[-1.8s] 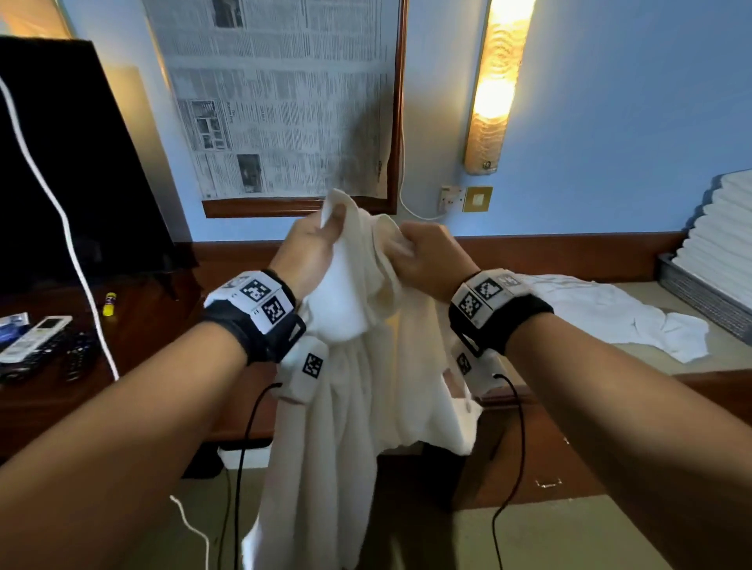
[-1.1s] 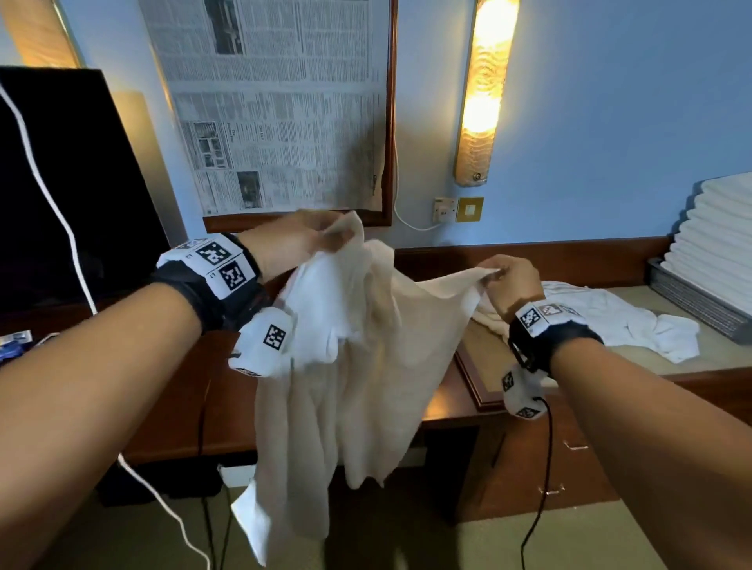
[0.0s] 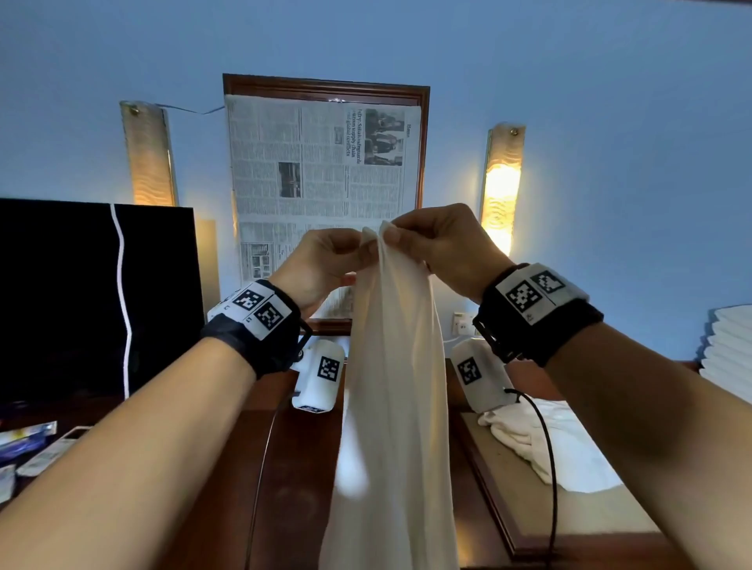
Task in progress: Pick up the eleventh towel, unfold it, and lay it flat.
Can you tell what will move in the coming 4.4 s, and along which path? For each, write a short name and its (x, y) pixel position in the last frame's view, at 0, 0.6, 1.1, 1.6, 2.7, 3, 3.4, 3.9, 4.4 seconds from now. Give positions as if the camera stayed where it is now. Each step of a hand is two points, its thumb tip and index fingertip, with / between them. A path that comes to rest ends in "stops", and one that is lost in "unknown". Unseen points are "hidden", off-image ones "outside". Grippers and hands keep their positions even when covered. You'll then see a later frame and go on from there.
white hotel towel with gold lettering: (394, 411) (363, 456) (391, 470) (374, 478) (382, 485) (371, 490) (360, 490) (381, 538) (387, 493)
left hand: (381, 247)/(381, 254) (369, 280)/(375, 309) (383, 317)/(387, 331) (317, 327)/(320, 339) (393, 350)/(388, 367) (365, 331)/(344, 350) (323, 318)/(325, 339) (406, 387)/(405, 403) (380, 357)/(385, 360)
right hand: (388, 229)/(384, 241) (371, 278)/(382, 290) (389, 352)/(389, 364) (469, 487)/(465, 498) (400, 371)/(404, 385) (410, 517)/(415, 530) outside (423, 425)/(414, 394) (398, 332)/(392, 340)

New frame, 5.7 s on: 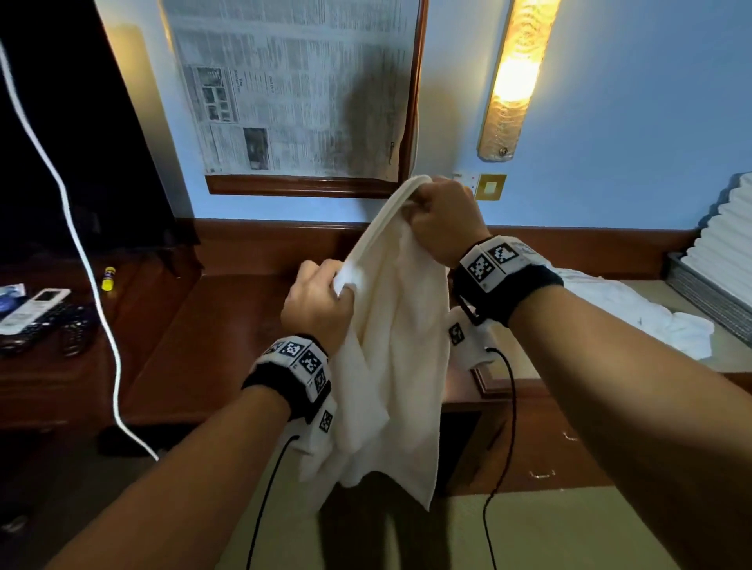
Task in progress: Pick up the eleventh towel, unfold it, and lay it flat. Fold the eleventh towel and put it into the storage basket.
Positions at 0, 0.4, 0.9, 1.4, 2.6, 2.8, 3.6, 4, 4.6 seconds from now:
white hotel towel with gold lettering: (390, 347) (374, 328) (396, 358) (373, 404) (340, 416) (338, 406) (337, 308) (339, 345) (331, 331)
left hand: (344, 283)/(347, 276) (302, 315)/(310, 326) (262, 390)/(257, 385) (253, 371)/(218, 386) (130, 369)/(144, 364) (136, 358)/(148, 353) (226, 237)/(225, 237) (292, 356)/(277, 335) (292, 352)/(279, 334)
right hand: (409, 199)/(401, 201) (421, 164)/(414, 168) (479, 213)/(477, 223) (479, 280)/(487, 291) (524, 361)/(516, 358) (521, 344)/(513, 331) (441, 242)/(443, 240) (400, 346)/(409, 330) (393, 341)/(401, 329)

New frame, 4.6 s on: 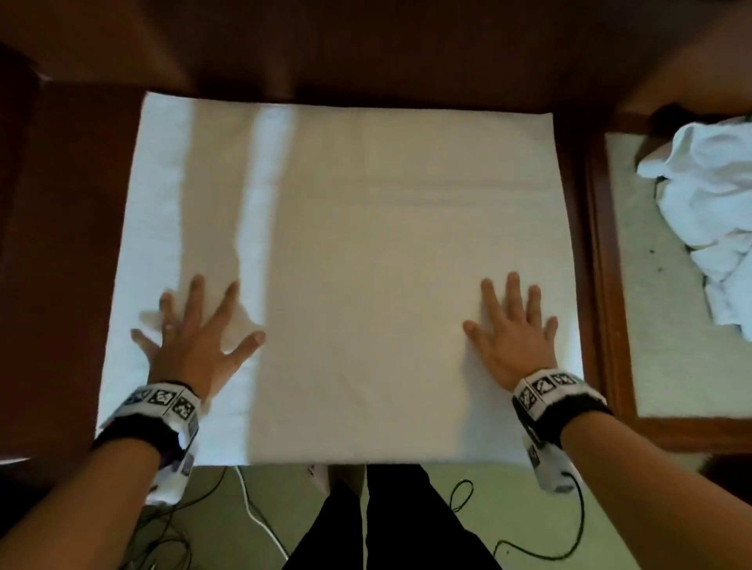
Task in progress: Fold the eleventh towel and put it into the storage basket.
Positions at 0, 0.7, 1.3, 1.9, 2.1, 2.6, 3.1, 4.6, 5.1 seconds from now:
white hotel towel with gold lettering: (344, 286) (341, 281) (338, 267) (327, 268) (320, 277) (333, 272) (339, 277) (339, 334) (345, 269)
left hand: (266, 338)/(237, 284) (269, 328)/(238, 274) (272, 358)/(238, 301) (272, 413)/(249, 361) (274, 415)/(252, 362) (296, 432)/(271, 369) (299, 461)/(277, 382) (119, 353)/(137, 340) (148, 256)/(155, 266)
right hand: (470, 322)/(486, 282) (465, 325)/(481, 282) (464, 360)/(485, 313) (570, 392)/(572, 381) (575, 403)/(575, 403) (555, 398)/(566, 407) (576, 404)/(585, 407) (576, 375)/(562, 373) (530, 263)/(520, 262)

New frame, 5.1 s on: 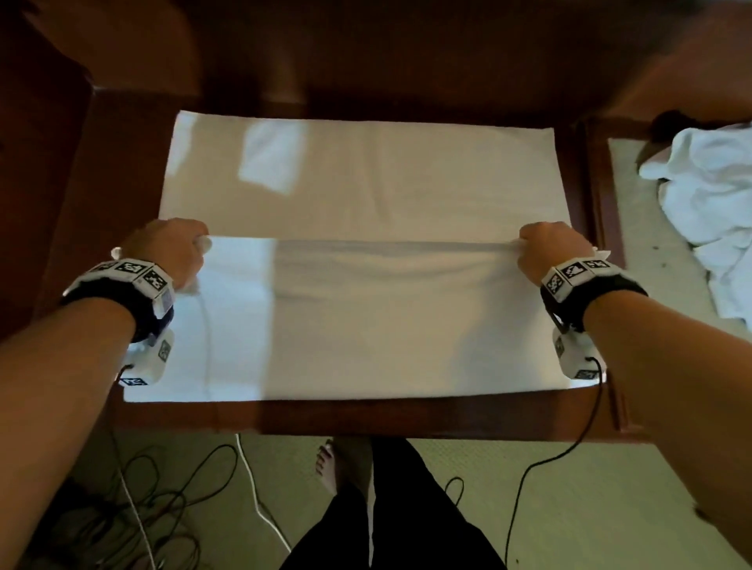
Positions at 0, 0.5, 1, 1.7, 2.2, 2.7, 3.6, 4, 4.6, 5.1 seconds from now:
white hotel towel with gold lettering: (364, 259) (361, 273) (345, 274) (368, 273) (342, 279) (349, 291) (366, 309) (367, 304) (365, 309) (355, 349)
left hand: (187, 244)/(193, 253) (264, 359)/(244, 316) (324, 364)/(310, 317) (243, 329)/(223, 285) (291, 389)/(276, 342) (289, 404)/(272, 358) (271, 204)/(263, 172) (265, 203)/(272, 175) (234, 192)/(223, 188) (236, 418)/(232, 401)
right hand: (537, 255)/(528, 255) (467, 336)/(482, 296) (455, 319)/(466, 280) (390, 339)/(397, 295) (414, 383)/(417, 339) (450, 381)/(459, 340) (466, 198)/(464, 173) (474, 196)/(481, 182) (508, 208)/(519, 204) (529, 412)/(528, 394)

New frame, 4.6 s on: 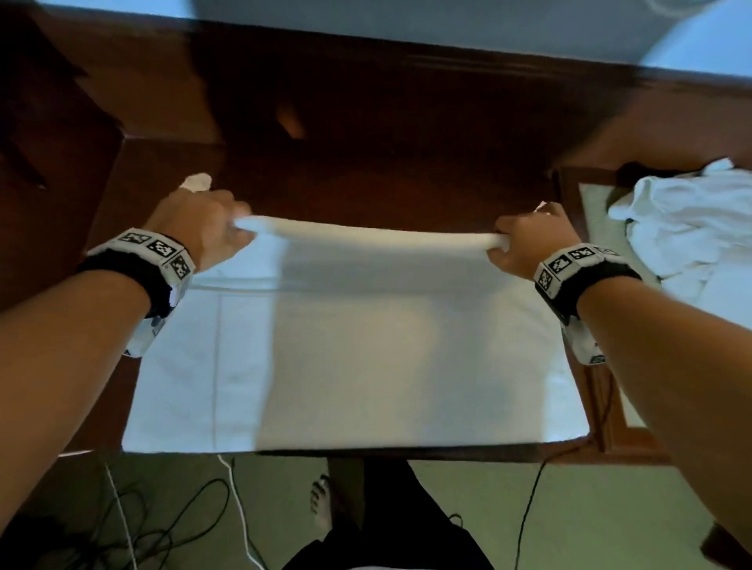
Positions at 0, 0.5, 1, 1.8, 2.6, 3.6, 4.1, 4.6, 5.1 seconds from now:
white hotel towel with gold lettering: (362, 335) (352, 374) (357, 345) (356, 348) (363, 360) (345, 355) (327, 355) (384, 337) (463, 294)
left hand: (247, 229)/(238, 225) (236, 441)/(233, 424) (248, 399)/(267, 362) (222, 420)/(224, 381) (245, 394)/(229, 349) (339, 376)/(324, 333) (322, 369)/(308, 328) (315, 358)/(305, 324) (341, 363)/(337, 350)
right hand: (491, 245)/(501, 242) (517, 436)/(516, 419) (530, 394)/(512, 355) (524, 425)/(506, 381) (378, 412)/(388, 368) (476, 381)/(485, 340) (549, 383)/(558, 373) (575, 291)/(584, 282) (586, 213)/(599, 194)

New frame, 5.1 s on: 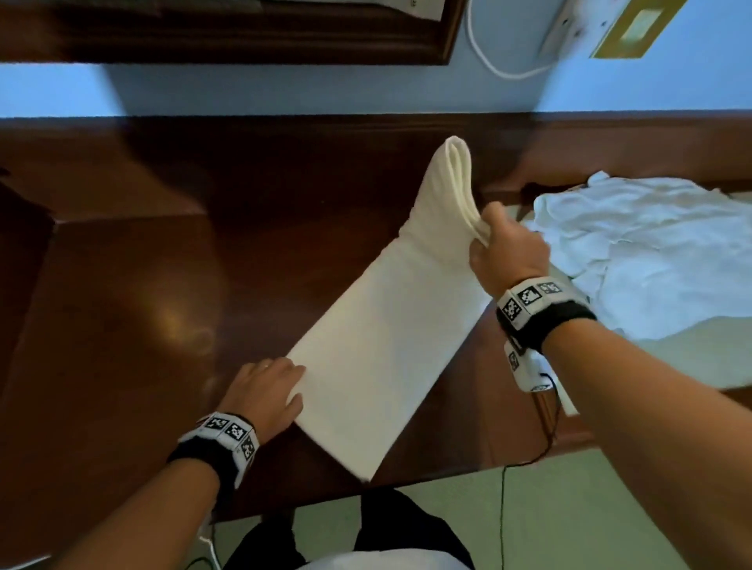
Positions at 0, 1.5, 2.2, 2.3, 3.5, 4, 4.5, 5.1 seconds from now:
white hotel towel with gold lettering: (394, 323) (380, 360) (377, 360) (378, 360) (370, 374) (428, 398) outside outside
left hand: (294, 407)/(291, 395) (273, 410)/(283, 408) (318, 371)/(330, 327) (339, 345)/(347, 301) (337, 388)/(313, 366) (408, 392)/(389, 361) outside outside
right hand: (479, 240)/(486, 223) (396, 484)/(394, 464) (404, 429)/(437, 405) (422, 404)/(451, 383) (385, 416)/(421, 427) (474, 428)/(490, 444) outside outside

